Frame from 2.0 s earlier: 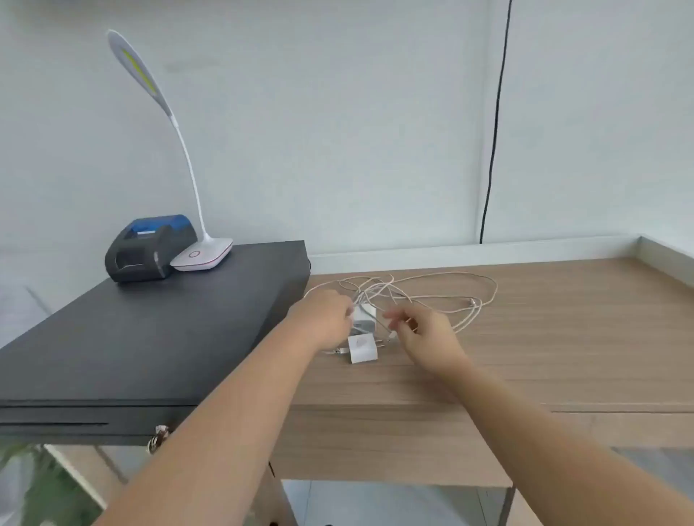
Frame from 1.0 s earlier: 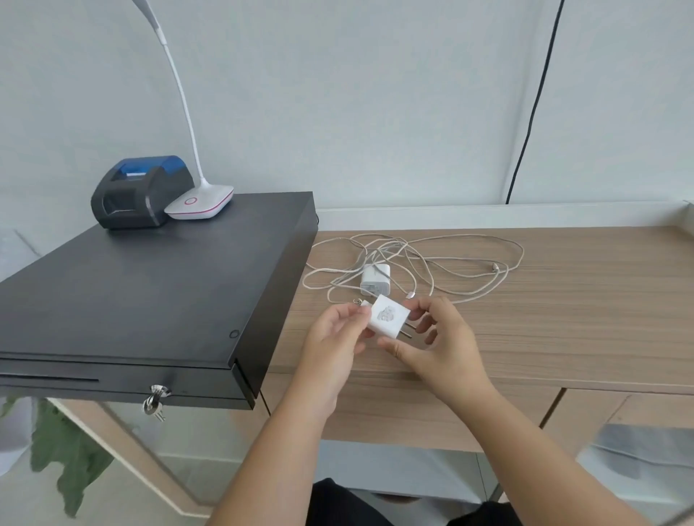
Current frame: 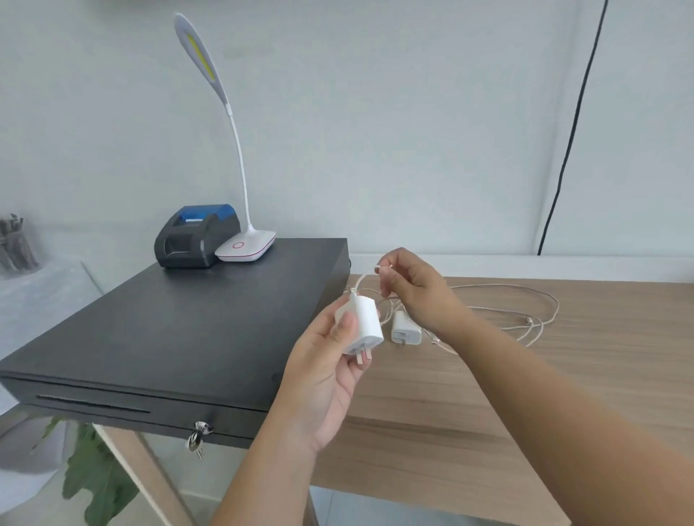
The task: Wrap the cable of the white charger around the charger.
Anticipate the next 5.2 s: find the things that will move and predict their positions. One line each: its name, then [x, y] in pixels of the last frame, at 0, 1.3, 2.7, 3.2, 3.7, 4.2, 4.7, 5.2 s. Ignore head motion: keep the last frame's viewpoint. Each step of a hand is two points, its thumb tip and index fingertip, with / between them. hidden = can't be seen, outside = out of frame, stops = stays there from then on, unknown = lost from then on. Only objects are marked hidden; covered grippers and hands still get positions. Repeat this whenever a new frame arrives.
white charger with cable: [360, 324] [416, 349] [425, 372] [422, 383] [449, 417] [465, 443] [444, 391] [435, 383]
left hand: [362, 306]/[368, 294] [419, 354]/[405, 318] [423, 380]/[409, 354] [424, 384]/[407, 357] [456, 411]/[446, 371] [470, 458]/[453, 394] [462, 401]/[434, 357] [432, 390]/[419, 353]
right hand: [381, 269]/[378, 278] [473, 349]/[486, 364] [450, 438]/[428, 441] [451, 446]/[460, 470] [456, 378]/[458, 377] [464, 392]/[457, 398] [456, 425]/[453, 442] [457, 438]/[461, 451]

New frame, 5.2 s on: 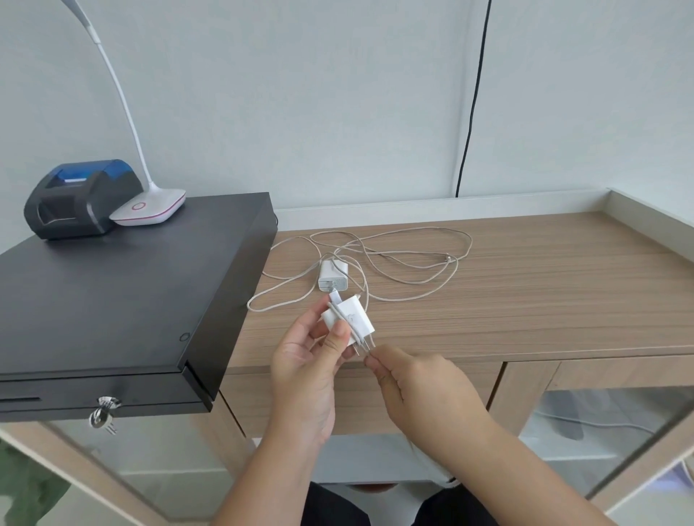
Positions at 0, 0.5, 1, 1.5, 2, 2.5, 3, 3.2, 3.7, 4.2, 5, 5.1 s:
white charger with cable: [349, 320] [331, 307] [334, 311] [367, 338] [366, 332] [367, 344] [358, 288] [360, 268] [395, 296] [411, 322] [367, 291] [374, 298]
left hand: [345, 325]/[335, 294] [326, 307]/[318, 292] [319, 309]/[325, 301] [371, 331]/[358, 307] [365, 325]/[361, 296] [368, 348]/[361, 285] [366, 298]/[374, 251] [369, 274]/[365, 229] [400, 297]/[381, 244] [414, 322]/[401, 275] [360, 295]/[353, 263] [369, 301]/[362, 267]
right hand: [371, 365]/[377, 377] [367, 385]/[378, 395] [376, 396]/[375, 401] [389, 316]/[392, 325] [365, 291]/[365, 294] [380, 313]/[399, 292] [426, 280]/[434, 282] [430, 227]/[428, 228] [396, 254]/[394, 257] [402, 273]/[404, 285] [398, 334]/[386, 340] [399, 332]/[394, 340]

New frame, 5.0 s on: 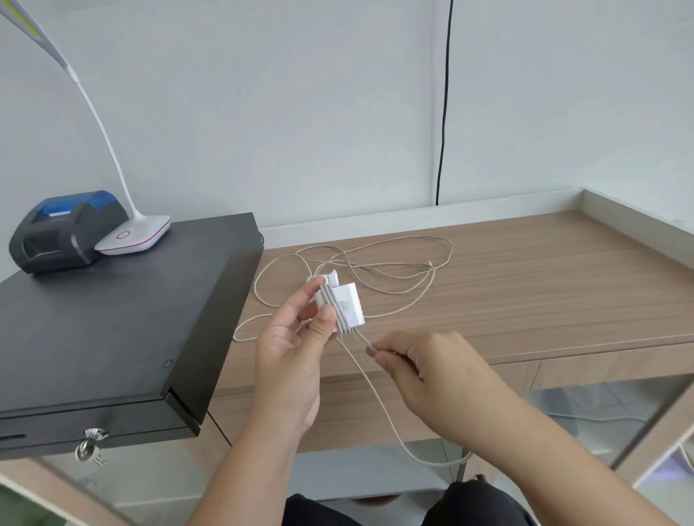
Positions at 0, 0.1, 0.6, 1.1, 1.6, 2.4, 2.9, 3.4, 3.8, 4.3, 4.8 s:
white charger with cable: [342, 307] [349, 314] [359, 329] [372, 367] [375, 340] [304, 263] [272, 239] [295, 235] [322, 229] [339, 267] [348, 295]
left hand: [334, 312]/[328, 281] [344, 317]/[336, 284] [364, 335]/[358, 303] [370, 365]/[376, 330] [364, 342]/[376, 320] [294, 268]/[304, 260] [263, 241]/[265, 225] [289, 235]/[290, 220] [313, 231]/[315, 217] [343, 262]/[335, 235] [357, 305]/[350, 259]
right hand: [374, 348]/[364, 354] [373, 345]/[370, 354] [371, 337]/[382, 330] [384, 337]/[399, 340] [384, 311]/[391, 325] [409, 280]/[388, 285] [454, 249]/[448, 261] [473, 164]/[471, 167] [377, 263]/[361, 252] [351, 273]/[361, 270] [354, 291]/[368, 281]

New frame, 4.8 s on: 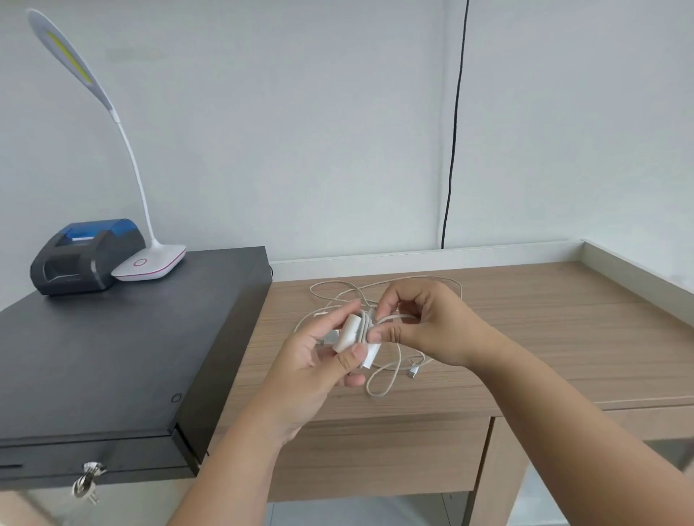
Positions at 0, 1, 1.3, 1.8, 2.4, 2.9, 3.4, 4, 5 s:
white charger with cable: [359, 338] [361, 350] [354, 336] [342, 337] [347, 331] [345, 347] [343, 333] [323, 304] [352, 337]
left hand: [367, 349]/[362, 303] [365, 366]/[363, 325] [349, 343]/[354, 318] [354, 342]/[329, 307] [350, 339]/[349, 313] [347, 351]/[350, 323] [343, 346]/[347, 314] [326, 309]/[320, 290] [347, 356]/[354, 316]
right hand: [365, 335]/[379, 326] [366, 326]/[372, 330] [369, 345]/[356, 337] [366, 365]/[370, 377] [346, 354]/[384, 350] [387, 337]/[397, 335] [360, 317]/[344, 310] [362, 353]/[344, 353] [368, 308]/[380, 344]

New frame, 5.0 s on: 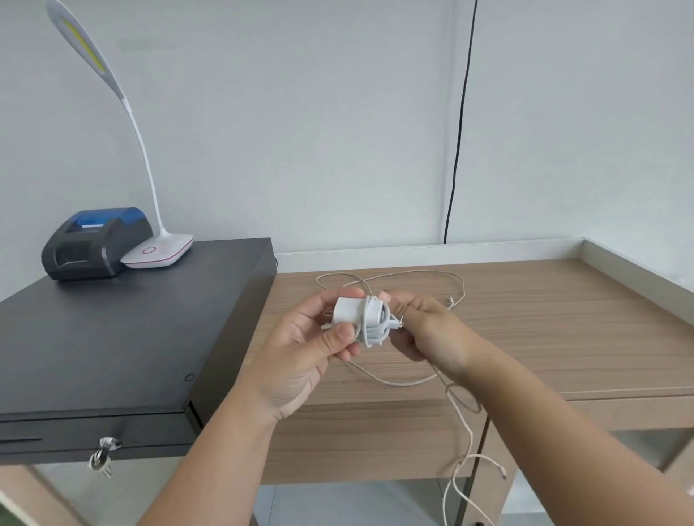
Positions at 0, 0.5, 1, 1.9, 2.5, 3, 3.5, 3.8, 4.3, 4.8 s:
white charger with cable: [362, 320] [343, 302] [359, 334] [358, 325] [343, 315] [357, 343] [380, 379] [376, 347] [351, 328] [374, 357]
left hand: [359, 335]/[364, 300] [339, 304]/[341, 288] [364, 339]/[370, 310] [357, 325]/[360, 302] [337, 310]/[341, 301] [364, 344]/[365, 320] [373, 385]/[385, 345] [370, 363]/[375, 320] [345, 329]/[347, 315] [379, 361]/[375, 327]
right hand: [376, 294]/[388, 328] [359, 339]/[369, 373] [387, 307]/[401, 309] [377, 340]/[374, 357] [354, 367]/[364, 382] [379, 332]/[393, 338] [383, 331]/[412, 358] [380, 355]/[402, 387] [363, 360]/[370, 399] [396, 363]/[403, 382]

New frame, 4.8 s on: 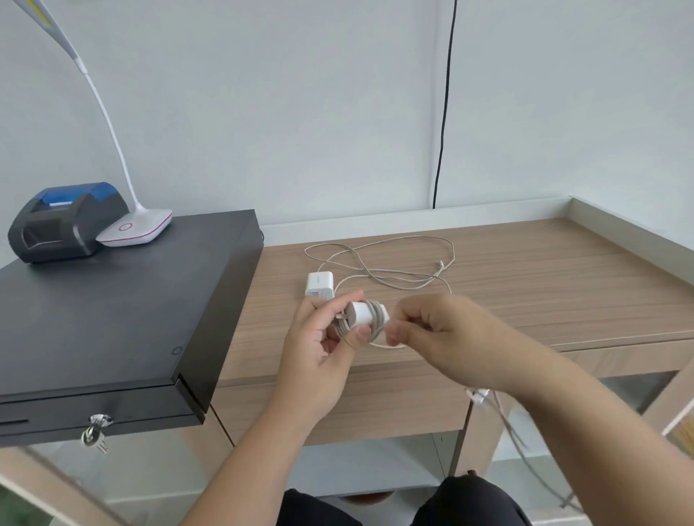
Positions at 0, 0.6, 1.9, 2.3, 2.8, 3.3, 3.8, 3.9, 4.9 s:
white charger with cable: [364, 319] [405, 340] [356, 290] [370, 323] [391, 316] [359, 296] [353, 302] [357, 310] [370, 335]
left hand: [370, 323]/[365, 289] [402, 349]/[402, 314] [361, 290]/[345, 271] [377, 329]/[375, 298] [381, 322]/[383, 286] [349, 304]/[346, 286] [350, 300]/[335, 285] [356, 309]/[341, 290] [367, 330]/[355, 316]
right hand: [387, 323]/[394, 342] [399, 307]/[391, 339] [366, 344]/[366, 376] [390, 306]/[395, 311] [390, 313]/[373, 322] [367, 345]/[355, 347] [364, 368]/[367, 376] [375, 357]/[392, 378] [378, 278]/[384, 293]

